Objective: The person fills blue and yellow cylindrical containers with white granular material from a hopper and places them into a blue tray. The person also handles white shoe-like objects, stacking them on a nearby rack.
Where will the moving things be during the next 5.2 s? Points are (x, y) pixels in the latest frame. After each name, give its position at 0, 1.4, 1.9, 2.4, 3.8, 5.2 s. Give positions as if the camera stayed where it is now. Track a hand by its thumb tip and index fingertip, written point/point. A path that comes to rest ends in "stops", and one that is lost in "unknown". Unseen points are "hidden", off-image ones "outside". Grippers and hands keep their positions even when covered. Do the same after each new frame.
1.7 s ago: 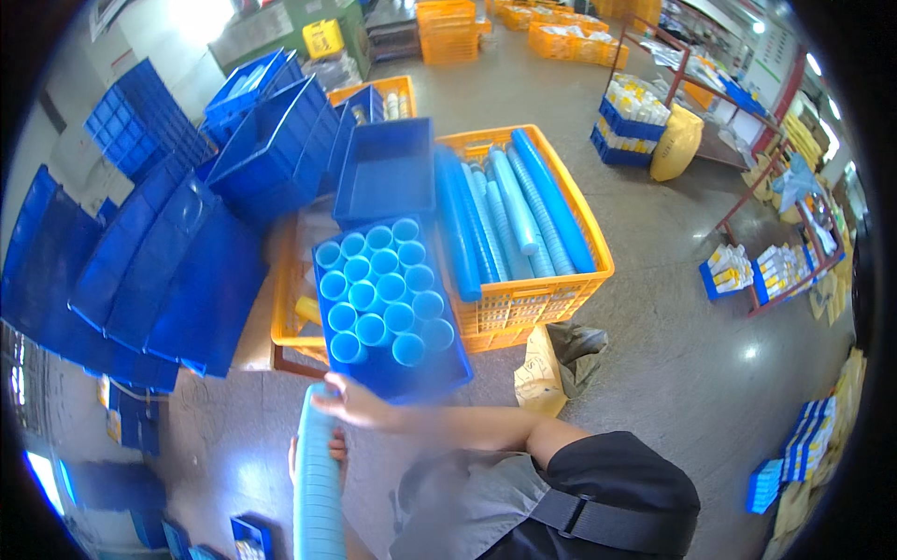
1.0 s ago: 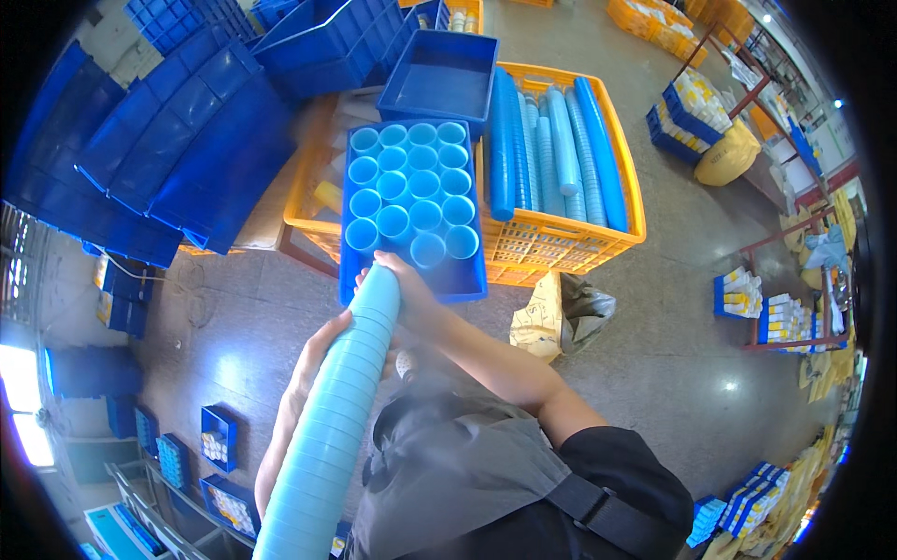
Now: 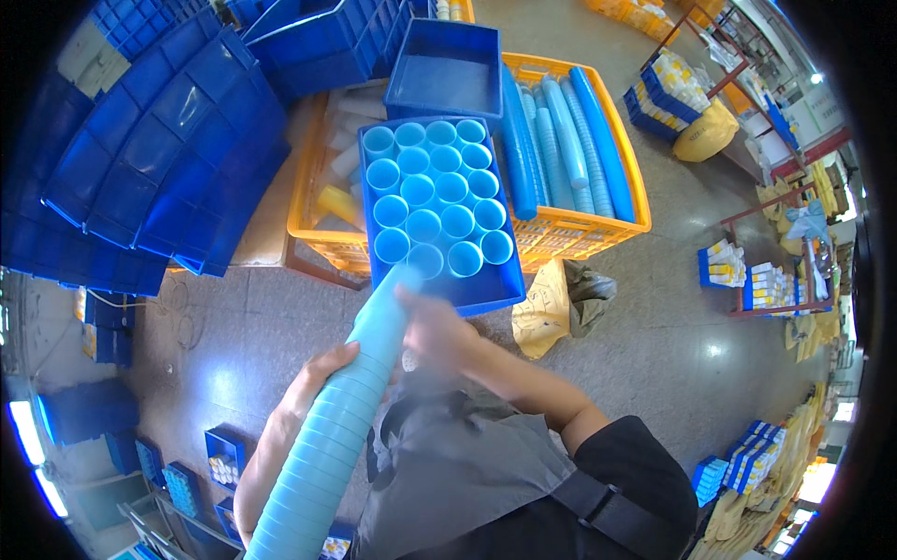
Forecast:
stack of light blue cups: (334, 420) (348, 439) (333, 459) (301, 455) (496, 216) (413, 221)
shallow blue plastic tray: (439, 213) (439, 213) (439, 213) (439, 213) (387, 366) (302, 389)
light blue plastic cup: hidden (479, 280) (504, 283) (504, 283) hidden hidden
light blue plastic cup: hidden hidden (454, 291) (475, 288) hidden hidden
left hand: (349, 341)/(385, 353) (382, 379)/(389, 370) (364, 401)/(365, 378) (302, 390)/(332, 368) (337, 421)/(331, 419) (317, 370)/(314, 370)
right hand: (415, 277)/(397, 280) (471, 300)/(484, 249) (444, 307)/(460, 249) (403, 319)/(404, 258) (527, 272)/(530, 225) (444, 284)/(453, 237)

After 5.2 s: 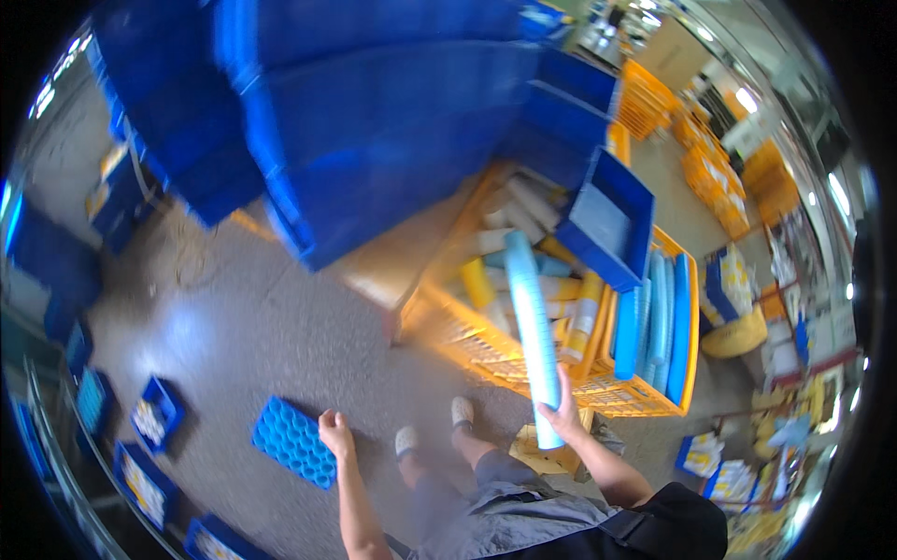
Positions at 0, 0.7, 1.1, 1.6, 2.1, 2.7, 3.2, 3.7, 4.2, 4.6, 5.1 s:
stack of light blue cups: (535, 336) (624, 366) (657, 393) (651, 369) (499, 313) (544, 378) (548, 383) (528, 393) (549, 372) (532, 401) (544, 403)
shallow blue plastic tray: (608, 220) (612, 215) (594, 264) (561, 341) stops
light blue plastic cup: hidden hidden hidden hidden hidden (606, 297) (601, 275) stops
light blue plastic cup: hidden hidden hidden hidden hidden hidden hidden (603, 312) (588, 321) (612, 286) (612, 286)
light blue plastic cup: hidden hidden hidden hidden hidden hidden hidden (560, 293) (566, 259) stops
left hand: (339, 414)/(333, 410) (572, 266)/(587, 242) (551, 321)/(559, 312) (525, 428)/(538, 415) (581, 235)/(592, 255) (595, 295)/(592, 325) (569, 296)/(571, 326) (546, 304)/(552, 331) (569, 284)/(578, 317) (572, 314)/(579, 344) (572, 317)/(579, 350)
right hand: (537, 405)/(561, 368) (598, 452)/(626, 427) (611, 454)/(645, 439) (611, 447)/(647, 423) (669, 380)/(661, 330) (629, 298)/(599, 290) (594, 300)/(572, 298) (585, 294)/(558, 294) (584, 318)/(575, 321) (595, 322)/(569, 326) (601, 323)/(566, 325)

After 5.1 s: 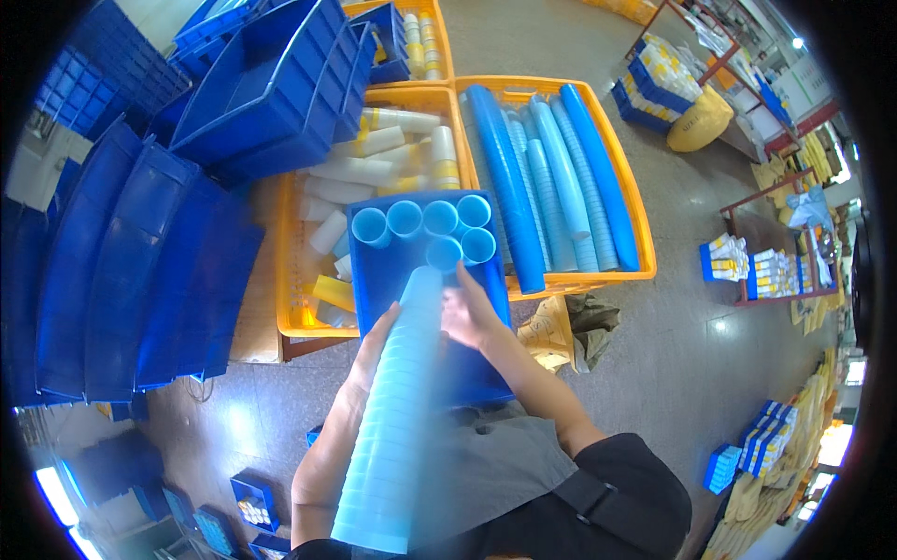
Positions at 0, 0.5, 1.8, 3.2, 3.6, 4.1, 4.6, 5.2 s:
stack of light blue cups: (397, 406) (379, 418) (369, 430) (407, 437) (435, 440) (413, 455) (400, 469) (453, 450)
shallow blue plastic tray: (432, 300) (432, 300) (432, 300) (432, 300) (432, 300) (432, 300) (432, 300) (421, 314)
light blue plastic cup: hidden hidden hidden hidden hidden (411, 381) (381, 386) (381, 386)
left hand: (385, 305)/(425, 322) (356, 336)/(401, 345) (357, 372)/(396, 388) (387, 420)/(418, 422) (422, 426)/(442, 424) (397, 454)/(428, 444) (389, 477)/(398, 463) (425, 456)/(428, 446)
right hand: (447, 270)/(419, 285) (409, 290)/(385, 305) (417, 321)/(386, 338) (425, 372)/(412, 378) (454, 383)/(436, 393) (419, 375)/(404, 388) (404, 401)/(393, 406) (456, 453)/(451, 428)

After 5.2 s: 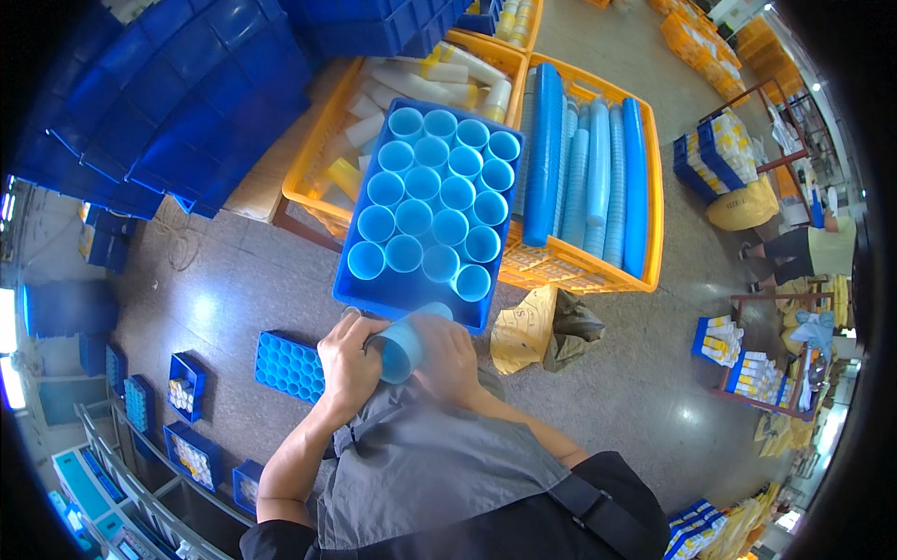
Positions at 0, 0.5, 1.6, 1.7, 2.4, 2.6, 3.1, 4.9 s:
stack of light blue cups: (406, 346) (372, 325) (348, 306) (352, 302) hidden hidden hidden hidden
shallow blue plastic tray: (429, 214) (429, 214) (425, 217) (425, 217) (361, 226) (350, 250) (277, 364) hidden
light blue plastic cup: (433, 319) (474, 310) (456, 317) (456, 317) hidden hidden hidden hidden
left hand: (374, 340)/(383, 326) (327, 329)/(331, 314) (322, 299)/(334, 282) (325, 293)/(337, 278) (310, 332)/(294, 291) (262, 330)/(288, 321) (310, 427)/(310, 419) (323, 323)/(328, 330)
right hand: (407, 358)/(415, 316) (463, 333)/(496, 287) (419, 282)/(448, 240) (424, 271)/(453, 237) (278, 326)/(290, 287) (418, 293)/(446, 283) (368, 356)/(361, 336) (424, 166)/(432, 173)

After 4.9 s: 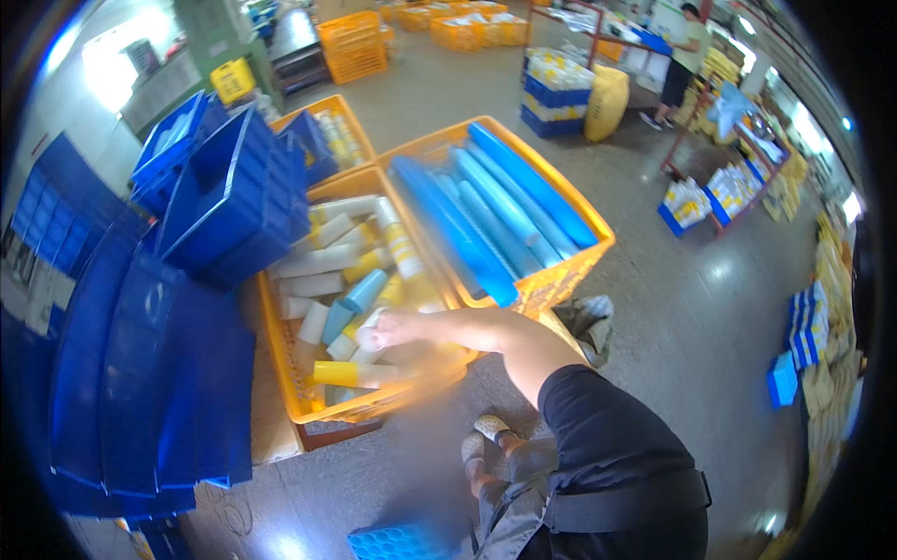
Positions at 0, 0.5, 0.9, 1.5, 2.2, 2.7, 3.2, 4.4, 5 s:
white plastic cup: (371, 330) (552, 267) (667, 350) (680, 295) (571, 113) (487, 86) (411, 69) (309, 30) (294, 20)
left hand: (406, 506)/(414, 507) (404, 462)/(411, 464) (535, 415)/(534, 417) (600, 254)/(592, 260) (516, 191)/(521, 193) (413, 83)/(412, 90) (370, 99)/(371, 104) (284, 69)/(285, 71) (286, 35)/(286, 38)
right hand: (377, 341)/(387, 341) (565, 260)/(558, 262) (676, 347)/(671, 348) (687, 292)/(686, 295) (573, 114)/(574, 116) (489, 81)/(487, 83) (412, 66)/(413, 69) (311, 28)/(311, 30) (294, 18)/(294, 21)

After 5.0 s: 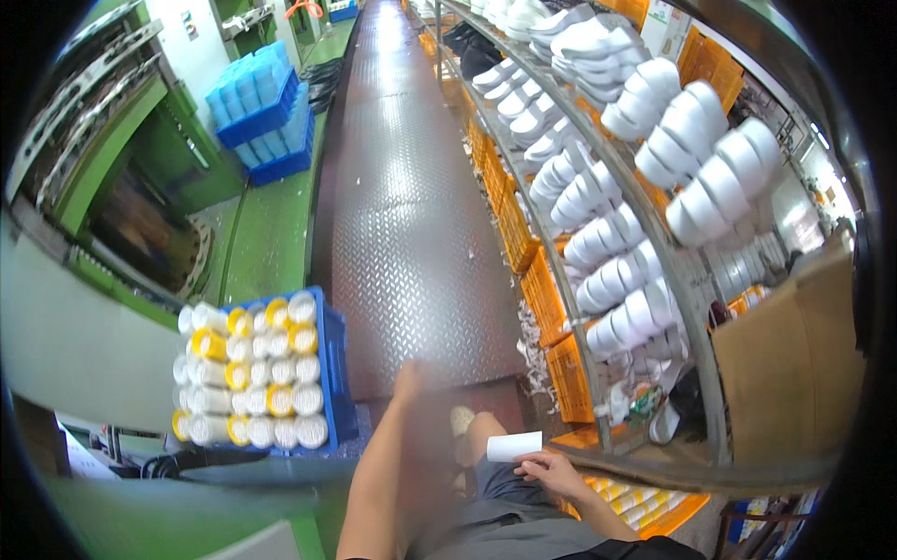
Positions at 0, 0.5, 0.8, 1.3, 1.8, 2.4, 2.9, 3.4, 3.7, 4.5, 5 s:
white plastic cup: (514, 447) (497, 227) (440, 120) (479, 65) (426, 10) (427, 6) outside outside outside outside outside
left hand: (425, 368)/(419, 366) (429, 377)/(412, 365) (405, 258)/(395, 263) (378, 138)/(372, 147) (358, 134)/(360, 135) (369, 47)/(367, 52) (359, 54)/(358, 58) (389, 6)/(389, 11) outside outside (363, 3)/(362, 5)
right hand: (524, 464)/(516, 459) (503, 250)/(501, 247) (435, 132)/(438, 134) (469, 72)/(476, 71) (426, 16)/(426, 13) (422, 9)/(426, 8) outside outside outside outside outside

